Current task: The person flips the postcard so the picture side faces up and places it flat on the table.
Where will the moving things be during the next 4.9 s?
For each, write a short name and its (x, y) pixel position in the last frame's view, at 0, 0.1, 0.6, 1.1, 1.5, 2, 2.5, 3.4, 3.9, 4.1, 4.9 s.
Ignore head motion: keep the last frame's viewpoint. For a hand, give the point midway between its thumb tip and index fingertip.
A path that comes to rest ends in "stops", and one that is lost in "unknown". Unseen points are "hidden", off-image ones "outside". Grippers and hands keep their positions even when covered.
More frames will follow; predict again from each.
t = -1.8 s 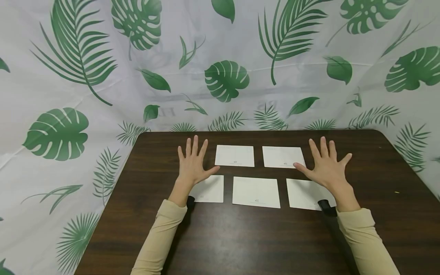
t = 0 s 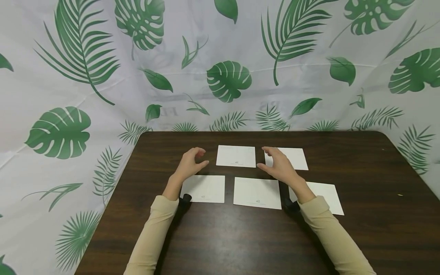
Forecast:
left hand: (208, 157) (210, 155) (217, 147) (222, 143) (224, 142) (223, 144) (225, 146) (225, 151) (225, 150) (226, 150) (222, 151)
right hand: (262, 156) (262, 155) (256, 152) (254, 145) (251, 142) (250, 145) (251, 149) (249, 152) (250, 152) (250, 152) (253, 154)

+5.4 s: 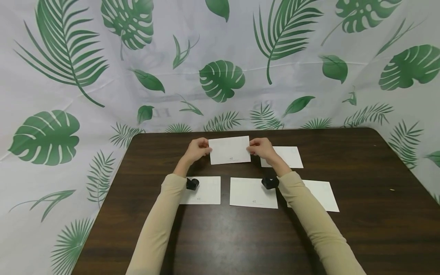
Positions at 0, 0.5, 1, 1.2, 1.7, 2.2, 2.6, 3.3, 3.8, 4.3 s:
left hand: (212, 148) (212, 146) (213, 144) (213, 143) (213, 143) (215, 149) (215, 151) (215, 154) (216, 154) (221, 146)
right hand: (250, 147) (251, 145) (251, 145) (251, 145) (251, 143) (250, 149) (249, 153) (247, 156) (247, 156) (252, 146)

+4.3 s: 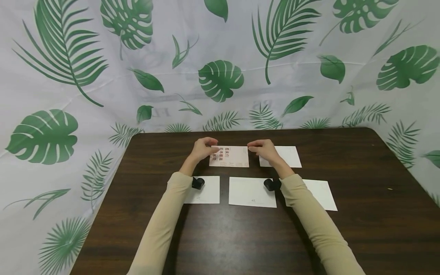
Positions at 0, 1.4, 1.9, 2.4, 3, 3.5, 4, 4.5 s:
left hand: (220, 145) (263, 148) (264, 149) (265, 150) stops
right hand: (251, 146) (285, 146) (291, 148) (292, 150) (292, 151) (293, 153) (297, 153) (301, 154)

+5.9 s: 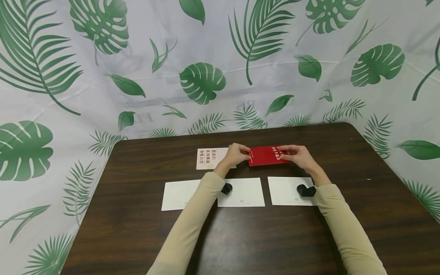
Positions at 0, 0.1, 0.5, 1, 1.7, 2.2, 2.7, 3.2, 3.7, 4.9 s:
left hand: (253, 154) (253, 154) (255, 155) (256, 156) (257, 158) (250, 152) (237, 153) (224, 157) (205, 161) (170, 183)
right hand: (282, 152) (281, 153) (280, 155) (280, 155) (280, 156) (275, 150) (258, 152) (243, 157) (225, 167) (203, 185)

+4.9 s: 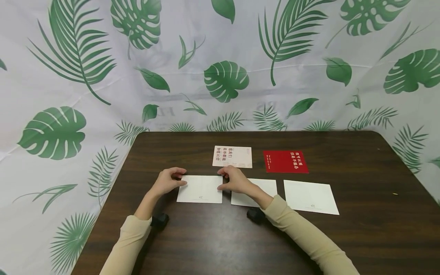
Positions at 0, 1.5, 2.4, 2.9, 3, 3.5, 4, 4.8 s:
blue postcard with white back: (200, 189) (201, 189) (200, 178) (200, 178) (200, 179) (202, 183) (202, 185) (202, 187)
right hand: (220, 182) (220, 185) (222, 178) (220, 178) (220, 179) (220, 186) (220, 189) (221, 191)

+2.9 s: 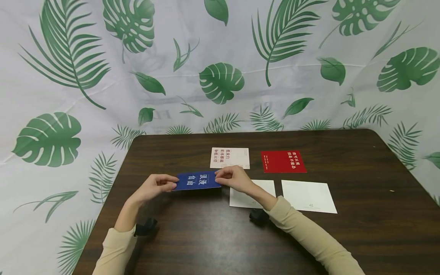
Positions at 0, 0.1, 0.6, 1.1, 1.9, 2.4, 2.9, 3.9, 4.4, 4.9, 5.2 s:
blue postcard with white back: (197, 180) (197, 181) (198, 185) (199, 187) stops
left hand: (179, 183) (179, 183) (183, 185) (183, 187) (183, 188) (184, 187) (195, 184) (229, 182) (236, 182) stops
right hand: (217, 180) (217, 181) (218, 187) (218, 190) (218, 193) (218, 192) (223, 183) (250, 178) (261, 181) (266, 182) (268, 182)

